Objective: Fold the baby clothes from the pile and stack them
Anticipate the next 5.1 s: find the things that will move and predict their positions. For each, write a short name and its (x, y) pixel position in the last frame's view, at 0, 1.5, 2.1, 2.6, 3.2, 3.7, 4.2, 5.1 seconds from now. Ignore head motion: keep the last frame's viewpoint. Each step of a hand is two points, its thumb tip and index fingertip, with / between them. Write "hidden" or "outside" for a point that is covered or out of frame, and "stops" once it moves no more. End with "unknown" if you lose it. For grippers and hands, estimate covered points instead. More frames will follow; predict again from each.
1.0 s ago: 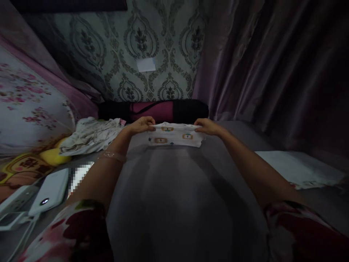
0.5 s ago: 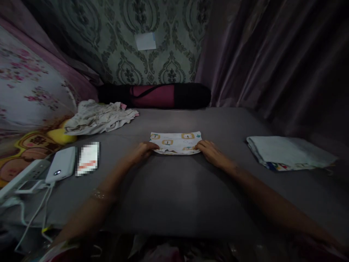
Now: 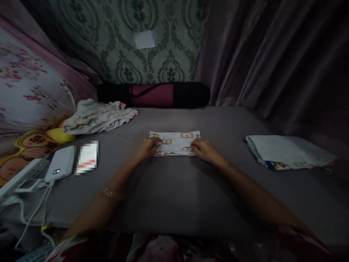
left hand: (158, 144)/(162, 142) (169, 137)/(163, 131) (161, 137)/(156, 133) (174, 142)/(171, 136) (171, 141)/(169, 136) (148, 127)/(154, 129) (139, 127)/(146, 127) (138, 128)/(145, 127)
right hand: (195, 147)/(189, 145) (186, 137)/(190, 130) unknown

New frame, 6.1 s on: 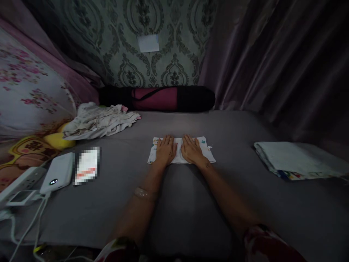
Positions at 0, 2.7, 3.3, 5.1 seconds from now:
white baby garment with orange cartoon print: (181, 150) (255, 149) (330, 154) (269, 147)
left hand: (176, 145)/(173, 138) (225, 134)/(222, 133) (286, 143)/(283, 136) (257, 165)/(249, 158)
right hand: (182, 146)/(183, 138) (281, 144)/(280, 138) outside (296, 155)/(300, 150)

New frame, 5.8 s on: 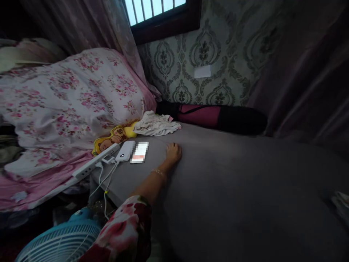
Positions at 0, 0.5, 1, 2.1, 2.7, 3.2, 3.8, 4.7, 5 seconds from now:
cream patterned long-sleeved baby shirt: (157, 123) (157, 123) (157, 123) (158, 121) (183, 123) (213, 132) (213, 149) (255, 173) (249, 157)
left hand: (181, 148)/(179, 148) (180, 148)/(179, 147) (169, 138)/(171, 140) (159, 108)/(160, 107) (186, 101)/(187, 100) (229, 106)/(231, 110) (245, 126)/(243, 144) (250, 162)/(248, 161) (234, 120)/(230, 121)

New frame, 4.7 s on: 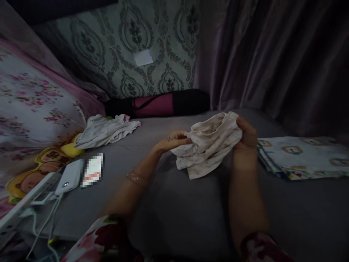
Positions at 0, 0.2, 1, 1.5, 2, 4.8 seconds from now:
cream patterned long-sleeved baby shirt: (208, 144) (201, 133) (185, 147) (181, 145) (181, 146) (178, 113)
left hand: (192, 140)/(193, 139) (168, 106)/(168, 108) (168, 137)/(166, 143) (165, 138)/(167, 140) (170, 137)/(168, 141) unknown
right hand: (234, 115)/(224, 119) (235, 109)/(234, 108) (203, 138)/(196, 136) (194, 139)/(192, 135) (192, 134)/(198, 140) (211, 84)/(210, 88)

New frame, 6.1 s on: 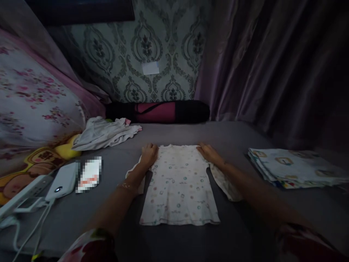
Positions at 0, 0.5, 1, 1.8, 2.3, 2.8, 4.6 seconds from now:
cream patterned long-sleeved baby shirt: (179, 182) (179, 161) (178, 157) (179, 158) (182, 155) (186, 156) (186, 155)
left hand: (157, 149)/(157, 150) (160, 139)/(159, 140) (163, 138)/(163, 138) (168, 136)/(165, 135) (193, 142)/(196, 141) (197, 144)/(199, 140) (197, 144)/(200, 141)
right hand: (198, 148)/(198, 149) (195, 139)/(196, 140) (189, 138)/(189, 137) (187, 135)/(187, 135) (205, 160)/(209, 161) (222, 149)/(220, 149) (236, 154)/(233, 150)

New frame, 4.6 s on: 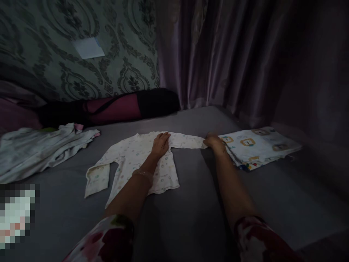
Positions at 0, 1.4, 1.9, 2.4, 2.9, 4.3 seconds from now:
cream patterned long-sleeved baby shirt: (145, 162) (140, 165) (140, 165) (140, 165) (135, 168) (140, 164)
left hand: (167, 140)/(170, 135) (171, 140)/(170, 134) (174, 141)/(170, 134) (144, 146)/(143, 141) (100, 167)/(93, 168) (76, 171)/(69, 174)
right hand: (207, 142)/(205, 138) (176, 142)/(178, 135) (194, 141)/(197, 135) (157, 143)/(158, 136) (146, 142)/(150, 134) (121, 148)/(124, 143)

